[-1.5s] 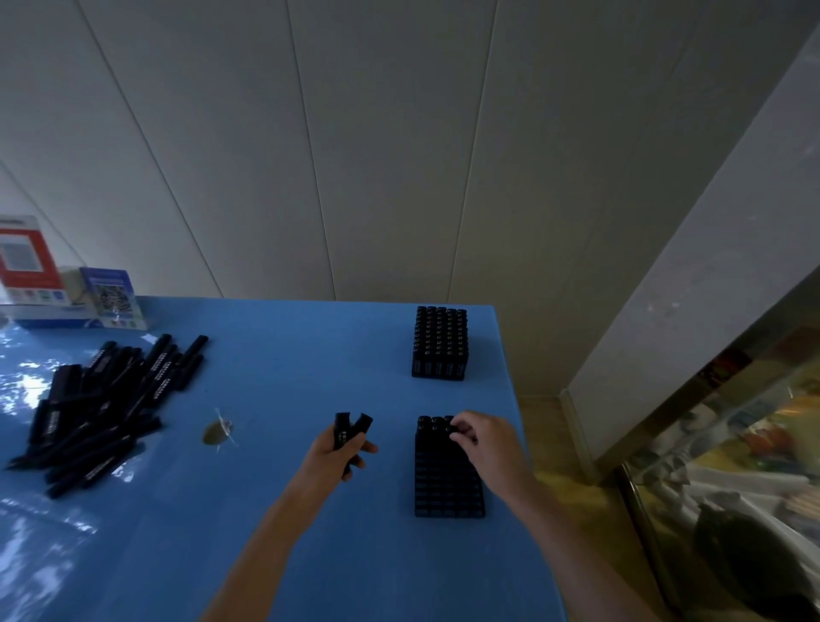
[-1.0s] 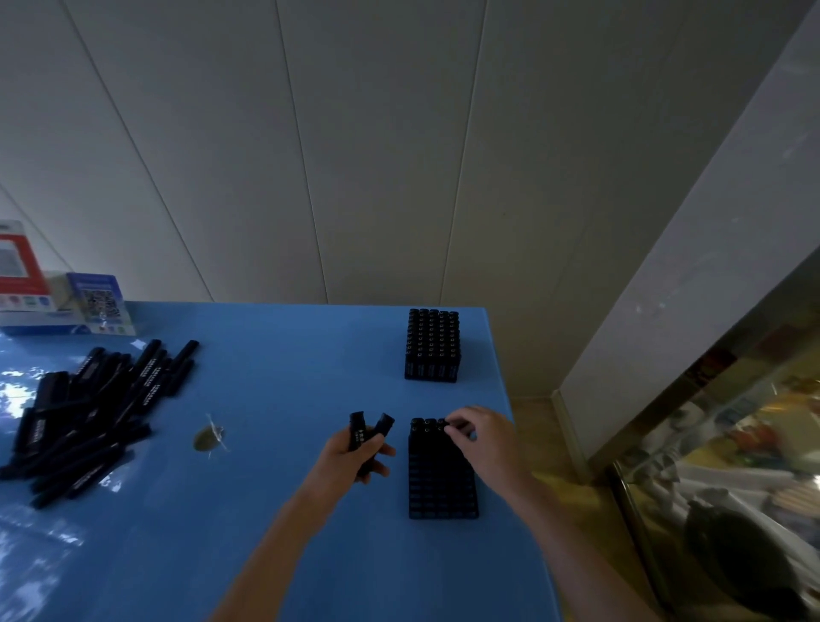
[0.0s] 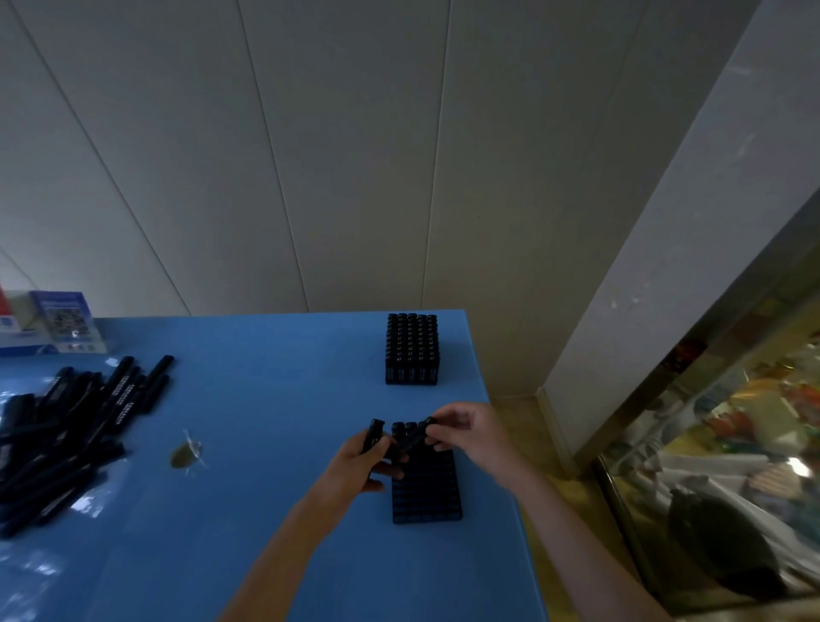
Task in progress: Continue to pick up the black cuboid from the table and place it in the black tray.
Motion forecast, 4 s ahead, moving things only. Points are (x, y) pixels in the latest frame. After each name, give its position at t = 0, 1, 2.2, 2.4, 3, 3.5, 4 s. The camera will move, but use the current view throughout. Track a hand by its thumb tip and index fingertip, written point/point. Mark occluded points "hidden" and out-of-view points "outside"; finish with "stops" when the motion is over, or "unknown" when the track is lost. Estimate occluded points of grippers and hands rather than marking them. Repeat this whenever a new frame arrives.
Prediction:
black cuboid lighter: (413, 436) (436, 430) hidden hidden hidden hidden hidden
black cuboid lighter: (373, 435) (337, 438) (405, 436) (428, 436) (453, 428) (448, 427) hidden
left hand: (387, 438)/(399, 444) (343, 447)/(345, 443) (405, 450)/(410, 445) (388, 446)/(397, 442) (341, 439)/(343, 426) (342, 443)/(345, 430) (283, 461)/(286, 447)
right hand: (428, 431)/(429, 421) (439, 444)/(435, 435) (423, 433)/(423, 425) (434, 429)/(430, 422) (458, 432)/(453, 427) (449, 429)/(451, 426) (382, 420)/(380, 418)

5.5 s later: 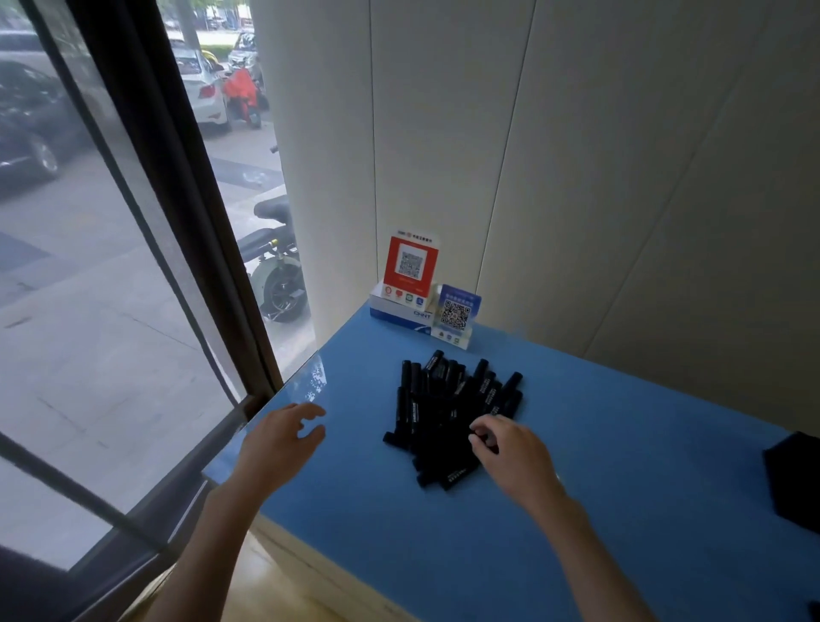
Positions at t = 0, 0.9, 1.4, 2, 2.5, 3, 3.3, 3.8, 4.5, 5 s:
bunch of black cuboid lighters: hidden hidden (395, 395) (391, 397) (387, 364) (382, 365) (361, 363) (373, 348) (431, 364) (538, 486)
bunch of black cuboid lighters: hidden (502, 389) (502, 389) (502, 389) (502, 389) (502, 389) (505, 394) (514, 405) (527, 424) outside
left hand: (323, 426)/(327, 414) (391, 392)/(383, 392) (406, 397)/(386, 393) (396, 399)/(384, 396) (402, 364)/(386, 369) (393, 366)/(380, 370) (379, 359)/(373, 358) (390, 352)/(381, 356) (449, 370)/(434, 377) (557, 508)/(539, 508)
right hand: (471, 435)/(471, 429) (463, 399)/(466, 396) (474, 409)/(474, 410) (479, 411)/(479, 412) (489, 422)/(488, 422) (501, 411)/(504, 410) (494, 402)/(519, 398) (508, 414)/(527, 420) (522, 423)/(523, 430) outside

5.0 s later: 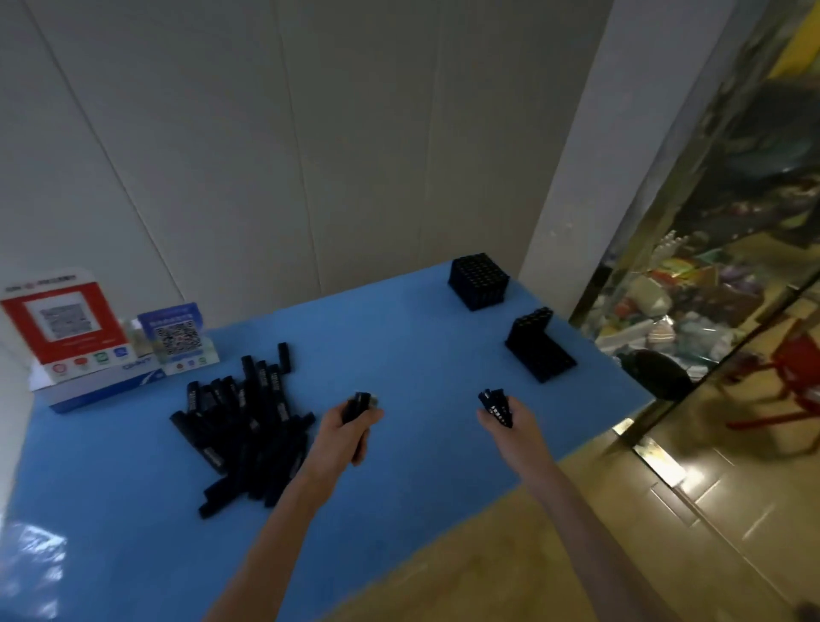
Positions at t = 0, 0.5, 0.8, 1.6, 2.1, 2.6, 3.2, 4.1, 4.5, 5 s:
bunch of black cuboid lighters: (357, 412) (532, 435) (545, 395) (532, 346) (513, 344) (483, 354) (477, 353) (513, 332) (510, 342) (502, 344)
bunch of black cuboid lighters: (496, 408) (659, 430) (656, 397) (580, 334) (554, 318) (547, 321) (535, 324) hidden hidden hidden
black cuboid lighter: hidden hidden hidden hidden (538, 345) (509, 353) (504, 352) (540, 332) (546, 321) (539, 324)
left hand: (379, 413)/(369, 426) (555, 430)/(544, 445) (569, 395)/(560, 403) (555, 340)/(547, 343) (528, 336)/(527, 344) (499, 346)/(495, 350) (494, 345)/(491, 347) (533, 327)/(526, 328) (519, 339)/(517, 338) (510, 336)/(508, 345)
right hand: (478, 409)/(490, 422) (634, 432)/(637, 438) (634, 401)/(632, 408) (566, 341)/(559, 346) (545, 326)/(541, 339) (539, 330)/(533, 323) (530, 332)/(523, 326) (542, 329)/(531, 317) (546, 320)/(544, 314) (539, 329)/(537, 323)

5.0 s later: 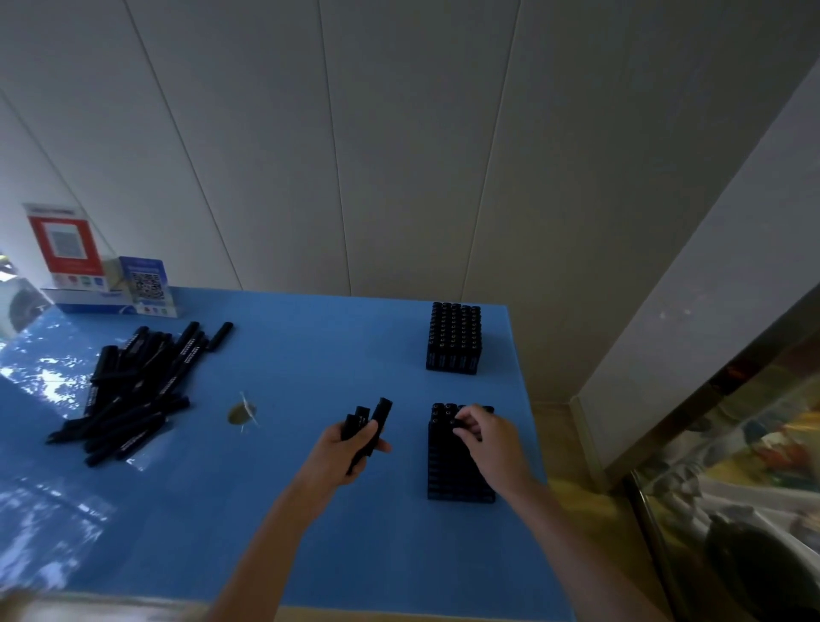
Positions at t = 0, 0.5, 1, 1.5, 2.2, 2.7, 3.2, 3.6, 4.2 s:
bunch of black cuboid lighters: (364, 428) (361, 424) (374, 422) (398, 425) (359, 435) (364, 434) (387, 435) (403, 434) (409, 426)
black cuboid lighter: (378, 421) (375, 423) (396, 418) (428, 432) (473, 426) (469, 425) hidden hidden hidden
black cuboid lighter: hidden hidden hidden hidden hidden hidden (400, 431) (438, 428) (438, 440)
left hand: (373, 423)/(379, 433) (370, 420)/(373, 431) (389, 423)/(390, 427) (433, 445)/(423, 431) (368, 433)/(374, 439) (369, 422)/(379, 438) (391, 436)/(399, 443) (429, 439)/(425, 442) (447, 442)/(424, 448)
right hand: (455, 432)/(455, 423) (457, 425)/(453, 413) (454, 418)/(450, 416) (449, 421)/(452, 414) (472, 429)/(468, 418) (468, 428)/(465, 422) (466, 426)/(462, 412) (446, 430)/(445, 420) (435, 433)/(444, 426)

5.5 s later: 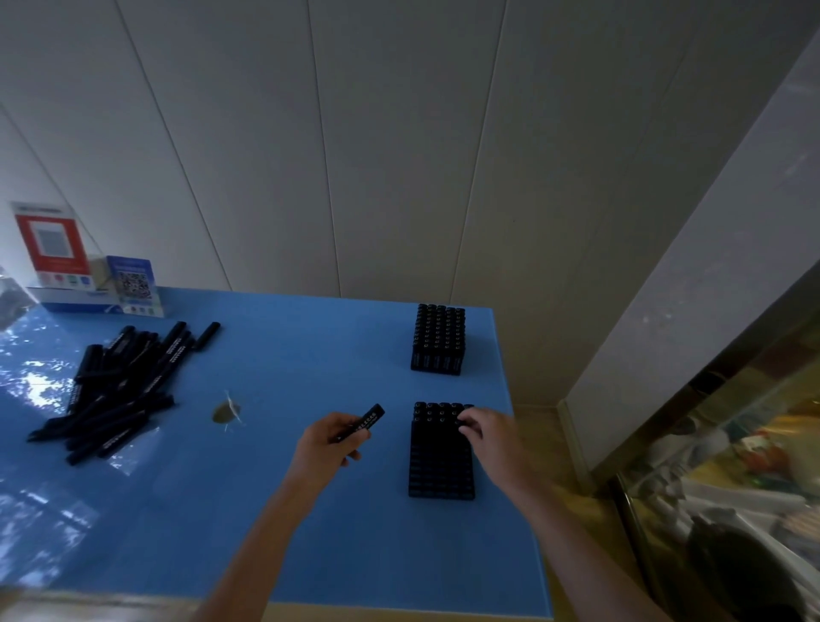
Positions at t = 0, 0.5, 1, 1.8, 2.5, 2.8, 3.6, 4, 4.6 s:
bunch of black cuboid lighters: (357, 425) (379, 427) (419, 425) (471, 418) (470, 418) hidden hidden hidden hidden
left hand: (364, 434)/(364, 427) (383, 432)/(378, 431) (419, 442)/(422, 435) (364, 429)/(368, 416) (371, 440)/(373, 426) (365, 428)/(367, 412) (125, 516)/(128, 492) outside outside
right hand: (461, 429)/(457, 420) (458, 421)/(453, 415) (422, 423)/(419, 408) (475, 427)/(469, 418) (473, 430)/(469, 422) (458, 416)/(458, 411) (254, 453)/(253, 442) (128, 490)/(137, 474) (83, 406)/(90, 400)

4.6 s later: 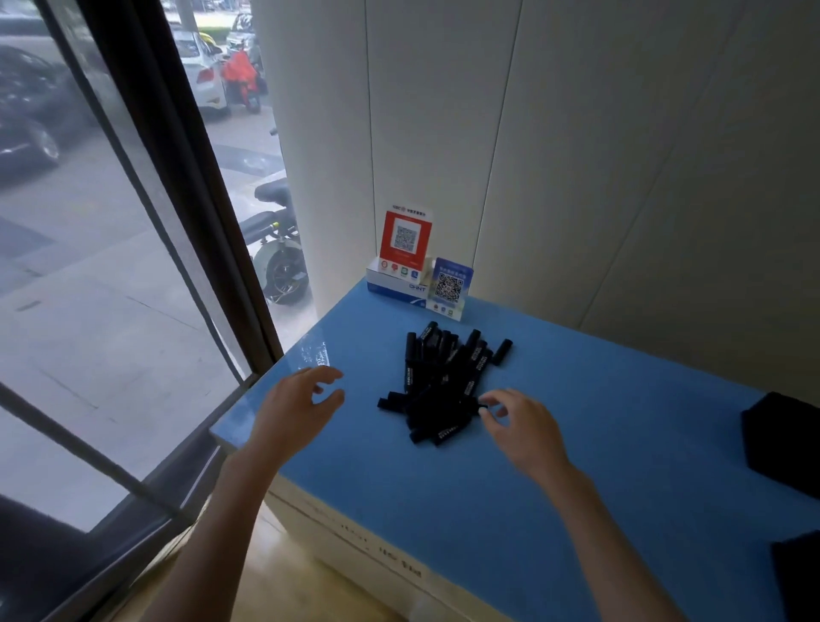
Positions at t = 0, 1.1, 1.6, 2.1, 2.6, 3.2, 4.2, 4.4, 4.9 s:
bunch of black cuboid lighters: hidden (410, 336) (409, 331) (423, 324) (401, 301) (379, 296) (456, 351) (494, 387) (629, 561)
pair of black cuboid lighters: (501, 351) (501, 351) (501, 351) (501, 351) (501, 351) (503, 356) (564, 424) (628, 501) outside
left hand: (342, 391)/(344, 376) (421, 347)/(395, 346) (411, 338)/(398, 339) (427, 334)/(410, 332) (412, 305)/(407, 317) (391, 298)/(391, 302) (466, 361)/(456, 362) (507, 401)/(493, 401) (658, 590)/(635, 592)
right hand: (482, 408)/(479, 402) (493, 370)/(493, 369) (504, 382)/(506, 381) (507, 379)/(507, 379) (491, 357)/(500, 349) (496, 364)/(514, 360) (543, 422)/(548, 438) (604, 491)/(603, 509) outside

